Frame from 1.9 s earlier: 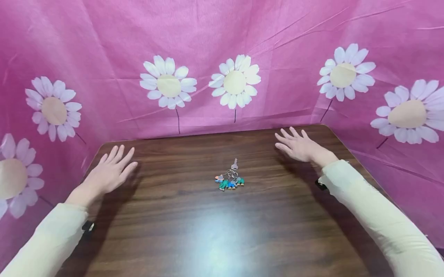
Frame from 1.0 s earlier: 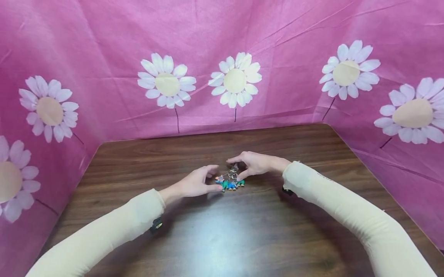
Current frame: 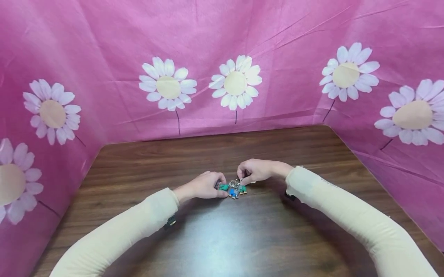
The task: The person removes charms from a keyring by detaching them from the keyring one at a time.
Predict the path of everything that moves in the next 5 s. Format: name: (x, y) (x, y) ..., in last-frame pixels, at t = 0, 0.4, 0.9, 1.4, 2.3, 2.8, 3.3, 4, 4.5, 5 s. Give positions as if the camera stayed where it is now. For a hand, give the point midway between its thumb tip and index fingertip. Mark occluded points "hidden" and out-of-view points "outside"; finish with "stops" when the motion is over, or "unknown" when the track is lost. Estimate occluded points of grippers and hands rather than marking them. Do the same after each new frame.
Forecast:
keyring with key and colorful charms: (234, 189) (235, 189) (233, 184) (233, 179) (226, 194) (230, 188) (234, 187) (225, 184) stops
left hand: (230, 193) (230, 194) (234, 195) (237, 184) (233, 197) (232, 188) (237, 189) (233, 188) (230, 182) (232, 187)
right hand: (245, 184) (246, 183) (240, 175) (236, 171) (241, 186) (240, 181) (239, 181) (242, 178) (242, 183) (240, 182)

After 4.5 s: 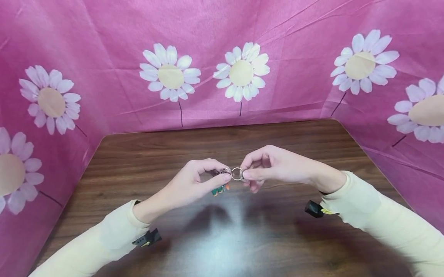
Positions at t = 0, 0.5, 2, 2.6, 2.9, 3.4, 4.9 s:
keyring with key and colorful charms: (228, 180) (229, 182) (226, 187) (226, 190) (224, 190) (230, 185) (228, 180)
small pink and blue charm: (227, 187) (228, 192) (228, 192) (228, 196) (226, 196) hidden hidden
left hand: (235, 180) (237, 185) (235, 188) (236, 192) (234, 192) (236, 186) (232, 178)
right hand: (248, 181) (245, 180) (239, 182) (238, 182) (241, 180) (239, 176) (234, 172)

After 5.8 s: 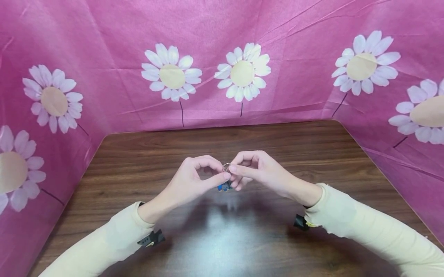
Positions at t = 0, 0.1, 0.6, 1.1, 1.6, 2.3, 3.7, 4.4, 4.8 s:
small pink and blue charm: hidden hidden hidden hidden hidden (222, 180) (219, 186) (222, 184) (219, 189)

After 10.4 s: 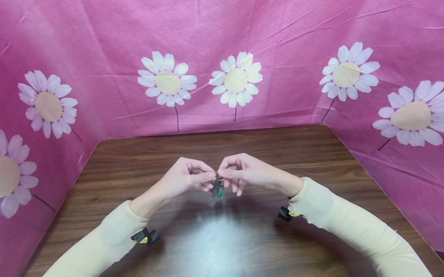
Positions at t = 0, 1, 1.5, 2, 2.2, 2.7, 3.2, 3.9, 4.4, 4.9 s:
keyring with key and colorful charms: (218, 185) (215, 183) (218, 179) (217, 177) (219, 176) (221, 176) (219, 178) stops
small pink and blue charm: hidden hidden (212, 180) (209, 177) (200, 168) (180, 162) (179, 177) (170, 169) (167, 167) (167, 167)
left hand: (220, 178) (217, 172) (217, 173) (211, 166) (202, 157) (178, 155) (173, 171) (162, 168) (161, 162) (214, 172)
right hand: (223, 177) (223, 176) (226, 170) (227, 168) (229, 167) (231, 168) (230, 169) stops

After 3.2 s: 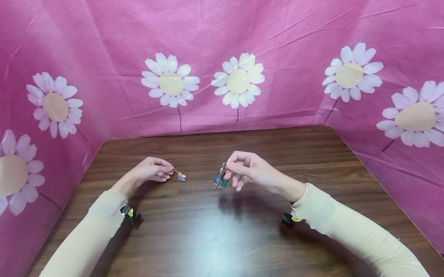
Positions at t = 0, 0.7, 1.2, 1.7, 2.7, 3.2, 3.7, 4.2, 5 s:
small pink and blue charm: (181, 176) (173, 169) (169, 167) stops
left hand: (175, 171) (165, 168) (164, 163) (216, 172) (225, 179) (228, 179) (226, 180) (225, 178) (223, 169)

